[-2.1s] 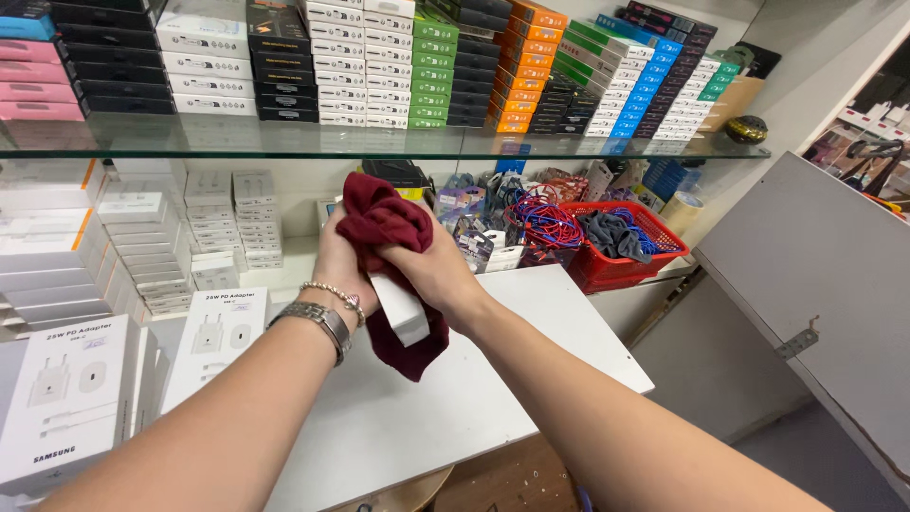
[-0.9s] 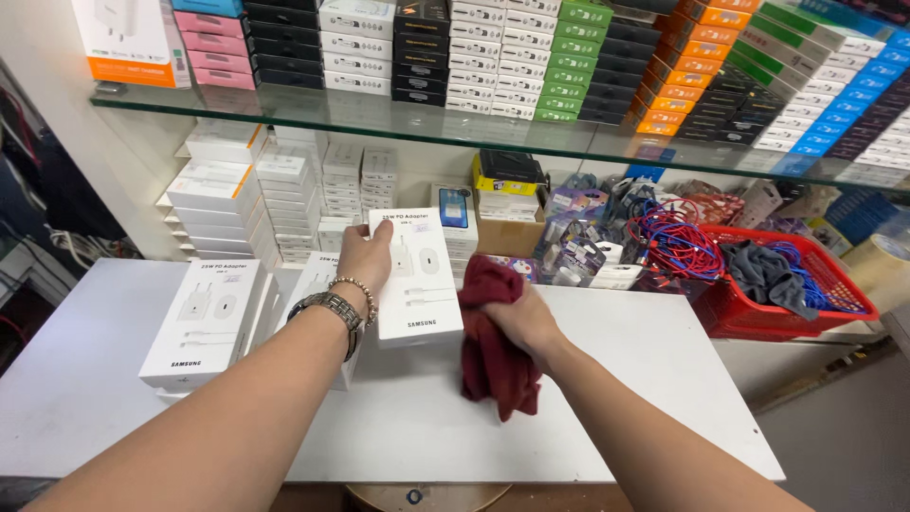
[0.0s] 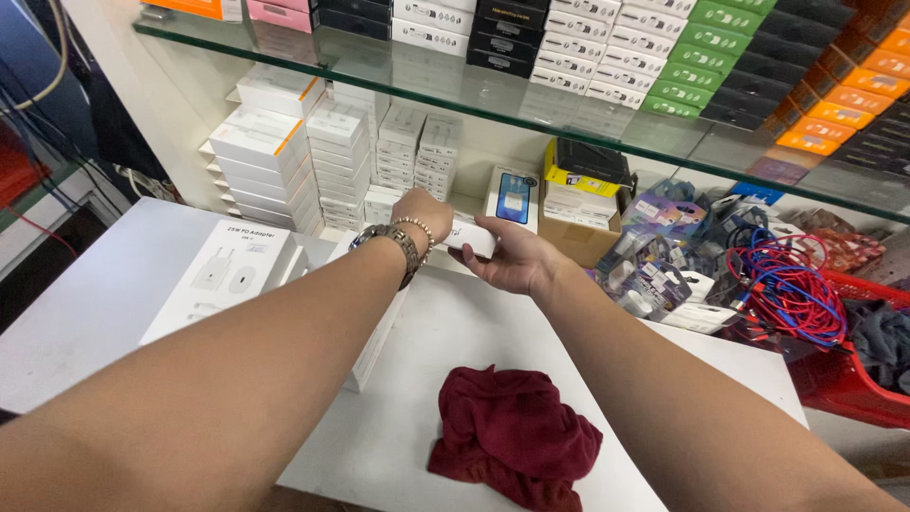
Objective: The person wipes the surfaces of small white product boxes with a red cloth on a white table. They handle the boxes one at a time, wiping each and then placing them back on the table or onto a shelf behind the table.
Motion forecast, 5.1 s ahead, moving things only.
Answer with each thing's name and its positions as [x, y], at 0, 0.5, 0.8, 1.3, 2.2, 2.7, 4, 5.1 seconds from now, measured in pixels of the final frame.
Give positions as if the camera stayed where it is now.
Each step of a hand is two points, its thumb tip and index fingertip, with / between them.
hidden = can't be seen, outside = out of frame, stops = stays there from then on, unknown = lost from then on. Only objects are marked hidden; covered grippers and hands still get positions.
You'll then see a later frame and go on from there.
dark red cloth: [515, 432] [515, 432] [515, 432] [515, 432] [515, 432] [515, 432] [474, 219] [535, 231]
white Samsung adapter box: [464, 235] [450, 239] [458, 239] [464, 222] [468, 201] stops
white Samsung adapter box: [358, 284] [358, 284] [358, 284] [358, 284] [358, 284] [358, 284] [469, 304] [492, 276]
left hand: [446, 210]/[432, 217] [425, 246]/[427, 237] [421, 258]/[427, 240] [448, 258]/[443, 248] [443, 208]/[442, 216] [407, 321]/[344, 248] [445, 208]/[486, 225] [509, 277]/[495, 234]
right hand: [479, 214]/[463, 232] [460, 228]/[458, 235] [465, 241]/[465, 247] [471, 237]/[466, 242] [463, 208]/[454, 212] [454, 304]/[474, 288] [452, 261]/[493, 221] [591, 155]/[533, 175]

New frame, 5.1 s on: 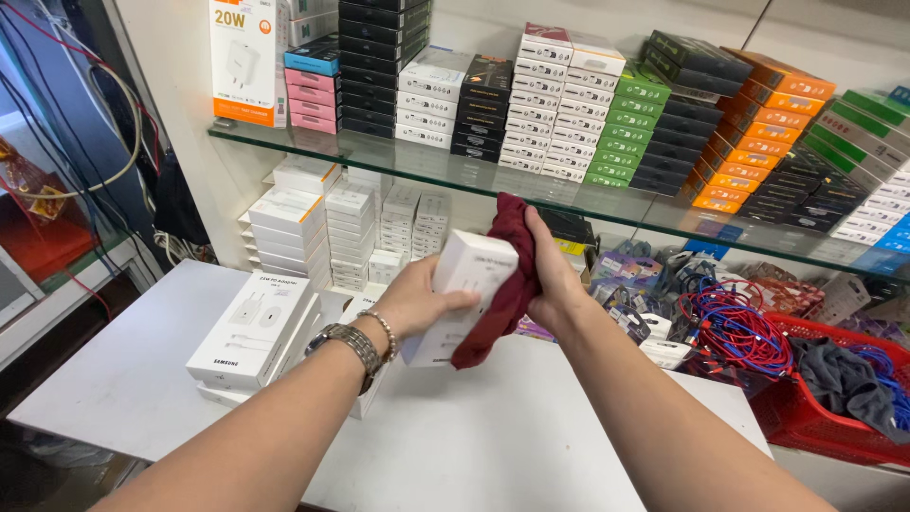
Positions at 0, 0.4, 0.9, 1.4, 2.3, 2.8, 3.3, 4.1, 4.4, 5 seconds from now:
dark red cloth: [505, 277] [471, 281] [435, 261] [484, 318] [507, 451] stops
white Samsung adapter box: [461, 296] [378, 265] [383, 278] [437, 270] [427, 304] [444, 285] [447, 283] [454, 279] [450, 278] [453, 262]
left hand: [476, 301]/[467, 272] [358, 250]/[386, 252] [375, 256]/[382, 268] [424, 228]/[402, 249] [416, 287]/[389, 287] [429, 288]/[410, 285] [439, 281]/[431, 291] [439, 286]/[444, 294] [440, 291]/[445, 299] [442, 282]/[448, 290]
right hand: [532, 212]/[495, 228] [462, 250]/[476, 245] [427, 239]/[444, 224] [489, 211]/[435, 228] [478, 307]/[462, 335] [458, 285]/[448, 287] [459, 287]/[461, 293] [459, 304]/[448, 313] [458, 297]/[449, 313] [453, 281]/[436, 292]

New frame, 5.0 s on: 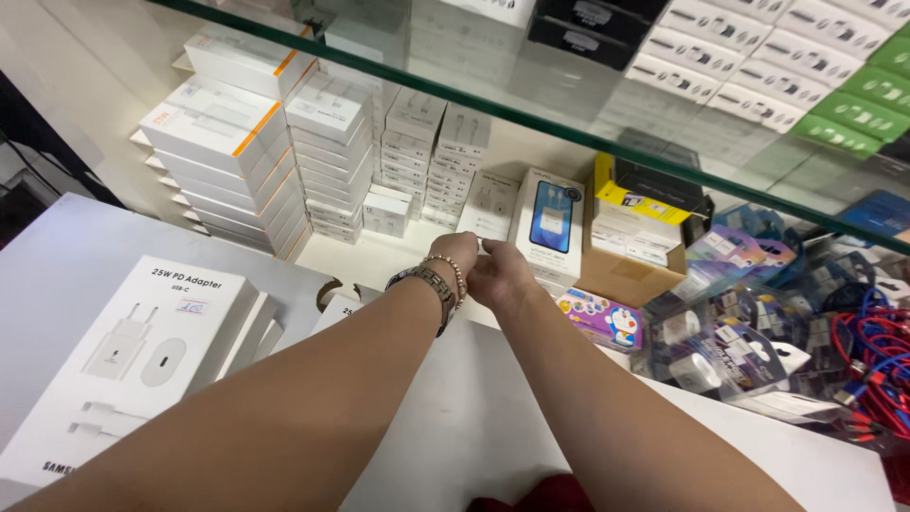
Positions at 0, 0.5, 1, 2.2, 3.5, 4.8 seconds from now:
dark red cloth: [540, 498] [540, 498] [540, 498] [565, 299] [637, 321] [721, 359]
white Samsung adapter box: [486, 210] [509, 222] stops
white Samsung adapter box: [338, 311] [338, 311] [338, 311] [489, 314] [483, 234] [598, 311]
left hand: [468, 243]/[475, 253] [448, 289]/[428, 260] [417, 393]/[305, 345] [544, 337]/[558, 314] [525, 261]/[519, 267] [713, 342]/[651, 320]
right hand: [485, 242]/[458, 252] [516, 276]/[499, 269] outside/[572, 444] [589, 387]/[656, 318] [681, 374]/[759, 332] [816, 312]/[703, 306]

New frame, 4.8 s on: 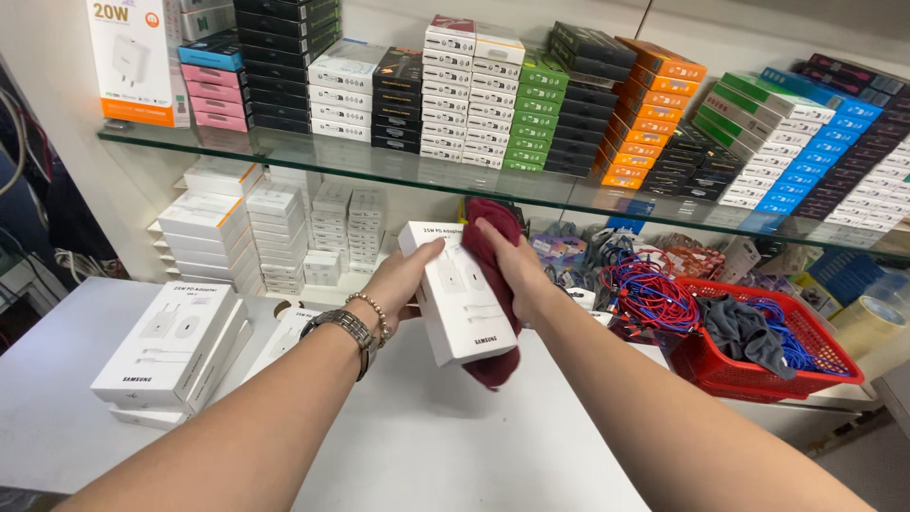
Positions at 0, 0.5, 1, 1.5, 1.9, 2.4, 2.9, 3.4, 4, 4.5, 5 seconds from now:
dark red cloth: [492, 277] [444, 332] [437, 244] [467, 432] stops
white Samsung adapter box: [458, 292] [375, 278] [400, 289] [401, 299] [396, 299] [412, 285] [397, 281] [383, 277] [377, 273] [389, 269] [397, 258]
left hand: [441, 242]/[441, 256] [336, 235]/[337, 259] [372, 270]/[390, 275] [388, 280]/[377, 296] [385, 282]/[381, 300] [375, 277]/[376, 289] [368, 292]/[369, 285] [346, 289]/[349, 298] [354, 280]/[354, 275] [366, 286]/[368, 293] [381, 271]/[385, 278]
right hand: [472, 220]/[461, 244] [431, 280]/[429, 272] [409, 242]/[441, 214] [452, 368]/[469, 360] [419, 304]/[416, 316] [431, 292]/[427, 304] [417, 299]/[413, 302] [400, 298]/[402, 297] [390, 283]/[388, 287] [401, 287]/[394, 296] [411, 272]/[400, 287]

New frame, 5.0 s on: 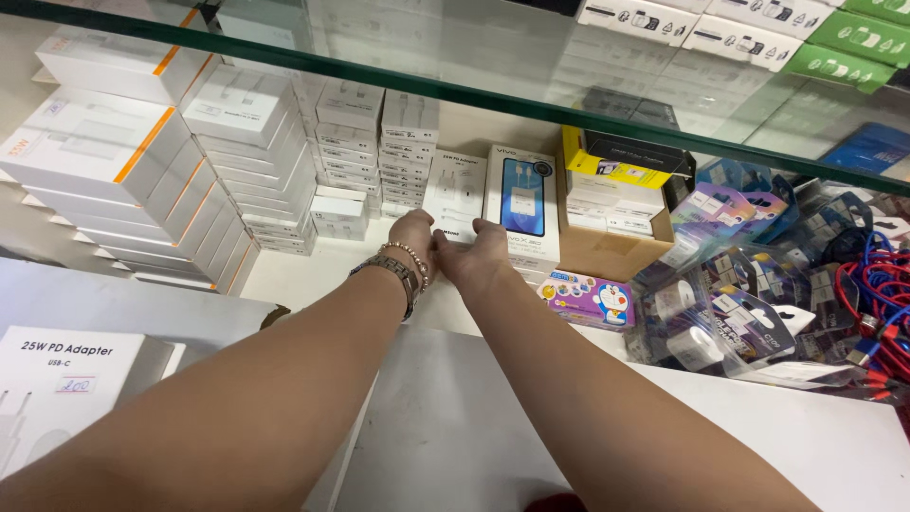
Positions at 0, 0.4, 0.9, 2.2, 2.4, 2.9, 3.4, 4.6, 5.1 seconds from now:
dark red cloth: [555, 505] [555, 505] [555, 505] [760, 376] [724, 343] [712, 319] [844, 358] [689, 423] [729, 375]
white Samsung adapter box: [454, 196] [448, 177] [455, 180] stops
white Samsung adapter box: outside outside outside outside outside outside [856, 499] [630, 388] [596, 390]
left hand: [426, 213]/[433, 223] [421, 208]/[429, 223] [365, 263]/[350, 245] [674, 385]/[640, 354] [795, 430]/[702, 359] [729, 230]/[749, 260] [751, 251]/[731, 298] [559, 276]/[479, 298] [504, 325]/[509, 323]
right hand: [476, 222]/[455, 238] [471, 195]/[439, 207] [466, 250]/[452, 257] [896, 386]/[831, 337] [865, 343]/[818, 299] [767, 492]/[848, 351] outside [849, 437]/[783, 364] [893, 434]/[880, 362]

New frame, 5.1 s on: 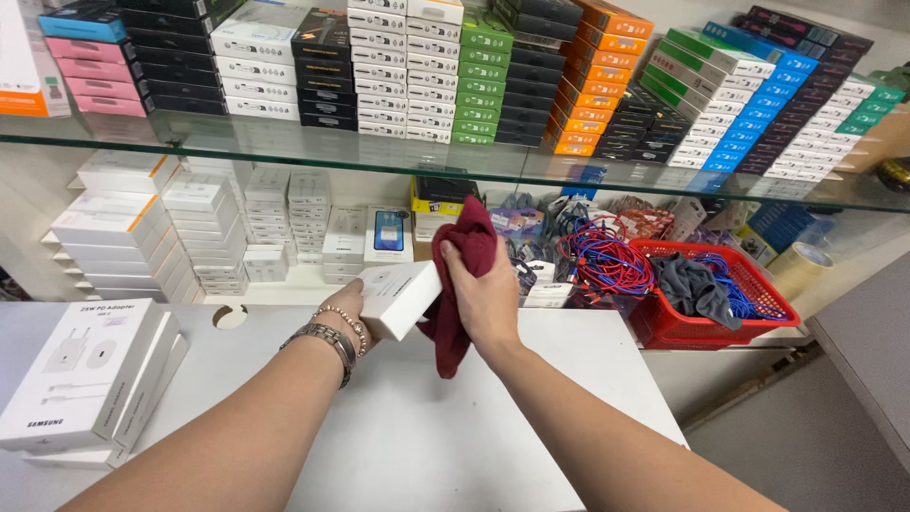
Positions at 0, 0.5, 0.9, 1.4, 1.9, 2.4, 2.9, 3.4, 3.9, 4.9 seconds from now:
dark red cloth: [461, 277] [437, 416] stops
white Samsung adapter box: [398, 296] [374, 299] [350, 291] [327, 256] [339, 250] [340, 245] [346, 231] [343, 222] [327, 226] [327, 226]
white Samsung adapter box: [78, 367] [78, 367] [78, 367] [78, 367] [78, 367] [78, 367] [78, 367] [78, 367] [78, 367] [186, 314]
left hand: [357, 281]/[368, 287] [373, 280]/[348, 286] [335, 288]/[336, 301] [310, 278]/[306, 275] [323, 266]/[319, 265] [323, 273]/[325, 270] [328, 255]/[333, 264] [326, 239]/[331, 257] [287, 269]/[278, 268] [202, 369]/[119, 352]
right hand: [442, 245]/[468, 236] [425, 300]/[414, 327] [362, 301]/[359, 307] [342, 277]/[344, 276] [358, 272]/[357, 277] [355, 272]/[347, 277] [360, 250]/[352, 258] [360, 240]/[344, 246] [316, 256]/[300, 267] [212, 332]/[213, 339]

